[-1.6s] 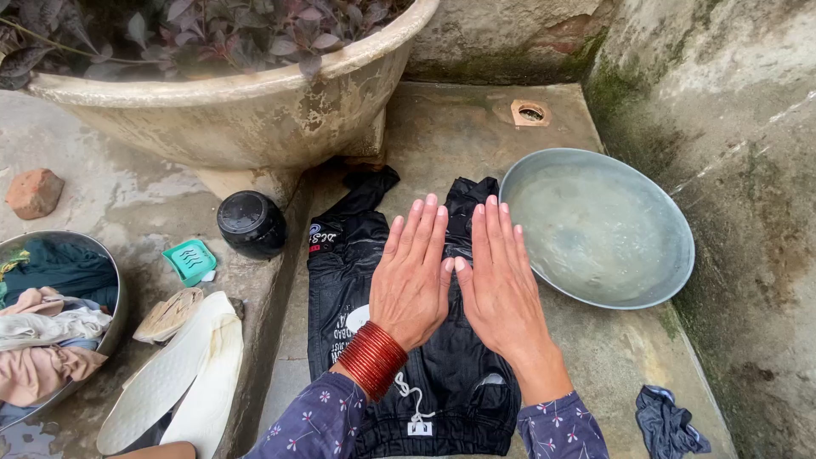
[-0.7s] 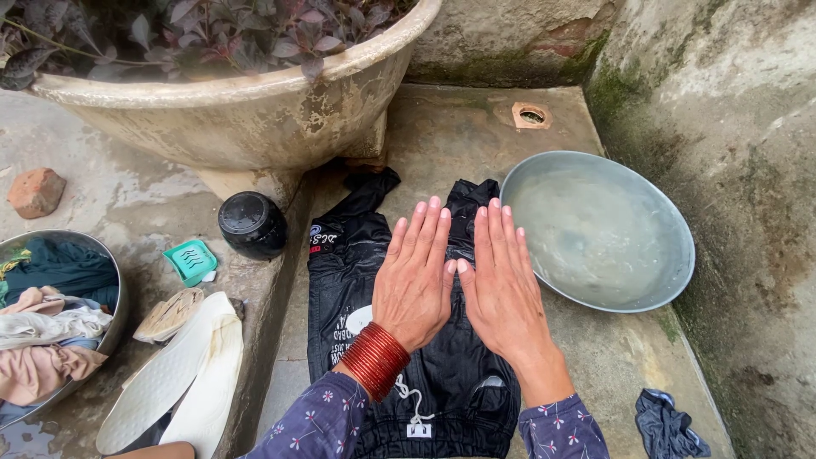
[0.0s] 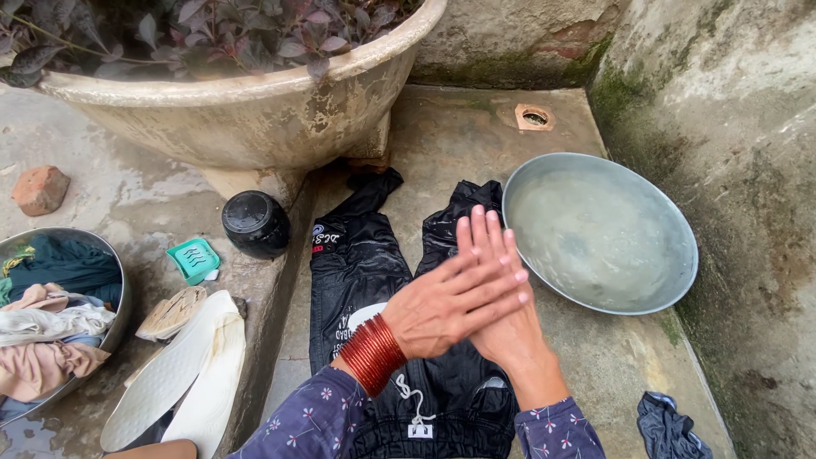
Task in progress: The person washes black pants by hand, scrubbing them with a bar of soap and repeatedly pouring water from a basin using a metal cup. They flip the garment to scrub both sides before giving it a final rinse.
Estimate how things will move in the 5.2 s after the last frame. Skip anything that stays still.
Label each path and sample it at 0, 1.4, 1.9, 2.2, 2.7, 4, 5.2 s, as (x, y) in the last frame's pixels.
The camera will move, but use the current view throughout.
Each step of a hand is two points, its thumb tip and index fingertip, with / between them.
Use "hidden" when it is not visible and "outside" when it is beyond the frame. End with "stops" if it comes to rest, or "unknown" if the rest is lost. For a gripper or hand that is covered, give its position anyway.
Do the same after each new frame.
white oval scrub brush: (365, 317) (365, 317) (365, 317) (365, 317) (365, 317) (378, 309) (375, 353)
metal water basin: (599, 233) (599, 233) (600, 242) (598, 240) (609, 250) stops
left hand: (487, 314)/(530, 290) (447, 288)/(439, 249) (451, 337)/(445, 309) (448, 354)/(446, 328) (446, 360)/(449, 339) (398, 346)/(407, 333) (370, 381)/(365, 345)
right hand: (453, 276)/(466, 219) (525, 283)/(552, 248) (588, 320)/(587, 325) (575, 322)/(590, 324) (555, 277)/(533, 294) (578, 269)/(560, 273) (617, 264)/(616, 268)

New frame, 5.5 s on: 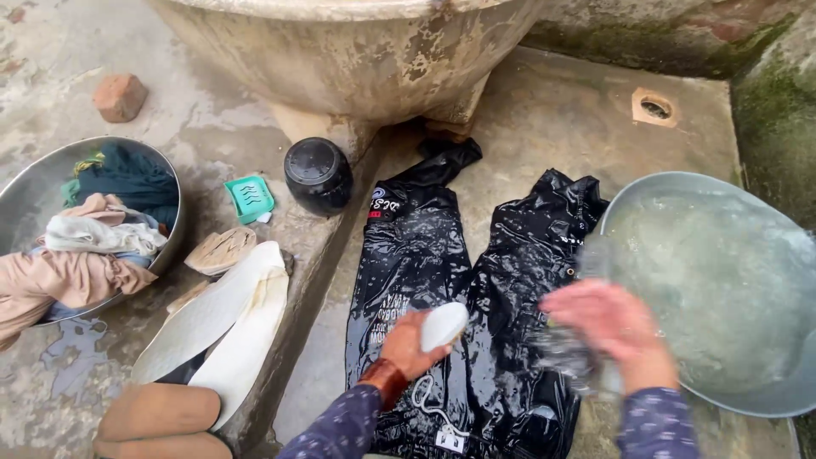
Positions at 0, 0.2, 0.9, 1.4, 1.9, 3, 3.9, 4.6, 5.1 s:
white oval scrub brush: (444, 326) (474, 339) (474, 339) (507, 328) (548, 371) (574, 272) (553, 282) (496, 340) (472, 348)
left hand: (446, 354)/(427, 317) (445, 319)/(440, 277) (517, 328)/(512, 296) (492, 365)/(492, 310) (537, 363)/(547, 364) (531, 454)/(548, 421) outside/(550, 452) (472, 456)/(497, 434) (476, 451)/(501, 438)
right hand: (603, 283)/(567, 294) (520, 271)/(480, 282) (619, 285)/(588, 290) (652, 309)/(622, 313) (672, 322)/(649, 325) (547, 294)/(562, 264) (523, 307)/(528, 276) (486, 373)/(472, 344) (466, 383)/(450, 354)

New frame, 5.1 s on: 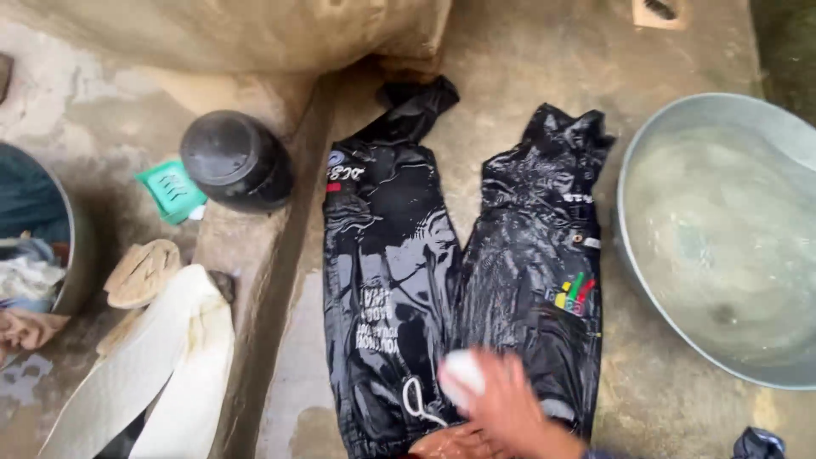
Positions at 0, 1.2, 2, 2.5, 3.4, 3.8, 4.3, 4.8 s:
black pants: (459, 283) (459, 283) (459, 283) (459, 283) (459, 283) (471, 289) (474, 347) (469, 315)
white oval scrub brush: (463, 379) (372, 196) (307, 332) (315, 346) (319, 377) (418, 253) (508, 389) (439, 181)
left hand: (479, 447)/(506, 430) (437, 455)/(466, 437) outside/(461, 428) (433, 455)/(464, 438) (434, 455)/(466, 428) (422, 444)/(443, 383) outside (433, 453)/(460, 406)
right hand: (461, 391)/(438, 363) (366, 224)/(352, 187) (323, 344)/(281, 348) (330, 363)/(291, 359) (328, 398)/(291, 398) (408, 275)/(422, 221) (500, 413)/(500, 370) (429, 198)/(433, 155)

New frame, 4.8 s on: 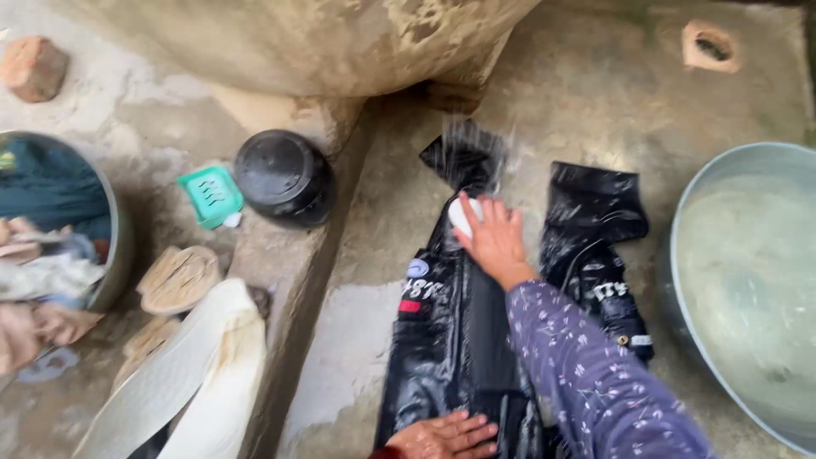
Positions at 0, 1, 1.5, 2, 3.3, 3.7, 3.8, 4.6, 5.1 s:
black pants: (491, 351) (526, 317) (515, 317) (481, 340) stops
white oval scrub brush: (467, 217) (458, 320) (456, 320) (459, 322) (419, 211) (412, 177) (404, 191) (448, 223) (448, 223)
left hand: outside/(483, 446) (485, 161)/(482, 152) (495, 179)/(500, 164) (422, 264)/(431, 221) (461, 425)/(492, 409) (469, 426)/(495, 412) unknown
right hand: (456, 233)/(463, 192) (448, 337)/(463, 292) (446, 336)/(461, 289) (454, 334)/(470, 289) (403, 246)/(417, 206) (398, 189)/(402, 155) (396, 221)/(395, 180) (661, 250)/(681, 230) (592, 327)/(548, 339)

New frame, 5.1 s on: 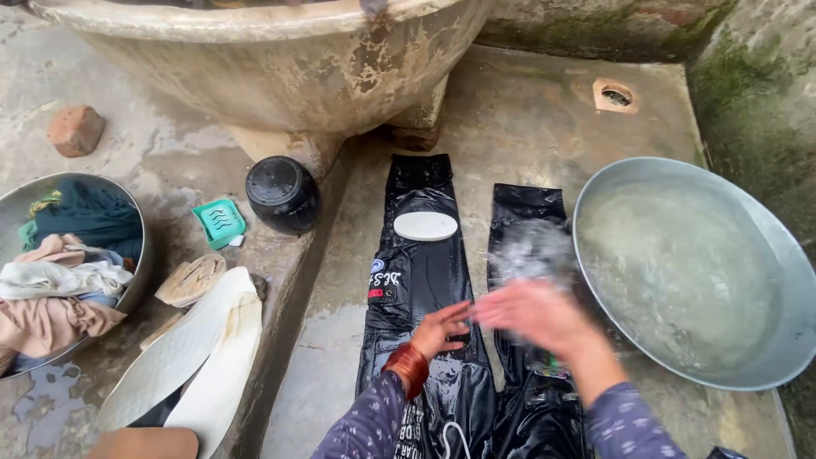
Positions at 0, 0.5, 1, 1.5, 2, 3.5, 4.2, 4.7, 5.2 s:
white oval scrub brush: (425, 226) (425, 226) (425, 226) (425, 226) (425, 226) (396, 289) (377, 227) (386, 212) (390, 218)
left hand: (458, 327)/(469, 311) (404, 348)/(410, 319) (384, 337)/(386, 312) (447, 306)/(454, 295) (444, 393)/(459, 350) (426, 413)/(453, 398) (422, 411)/(448, 394) (426, 408)/(453, 392) (420, 417)/(449, 389)
right hand: (529, 282)/(500, 299) (674, 297)/(656, 300) (662, 270)/(648, 262) (527, 280)/(494, 296) (650, 274)/(631, 280) (396, 304)/(383, 275) (368, 245)/(359, 222) (379, 235)/(371, 211) (387, 244)/(377, 216)

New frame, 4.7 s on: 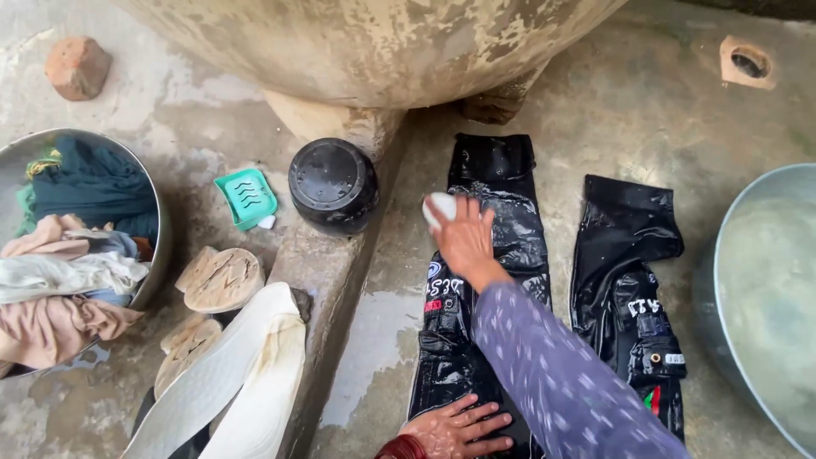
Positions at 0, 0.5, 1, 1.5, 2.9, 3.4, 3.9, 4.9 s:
black pants: (472, 351) (472, 351) (472, 351) (472, 351) (530, 397) (511, 355) stops
white oval scrub brush: (440, 210) (447, 221) (488, 201) (527, 212) outside (528, 404) (504, 295) (500, 218)
left hand: (476, 458)/(510, 445) outside/(506, 440) (470, 438)/(500, 428) (470, 422)/(492, 403) (505, 268)/(502, 267) outside/(525, 446) (489, 448)/(522, 445) (483, 449)/(513, 441)
right hand: (434, 245)/(426, 213) (444, 260)/(436, 224) (471, 240)/(469, 207) (508, 232)/(524, 194) outside/(503, 422) (525, 413)/(533, 363) (508, 325)/(507, 285) (493, 255)/(499, 216)

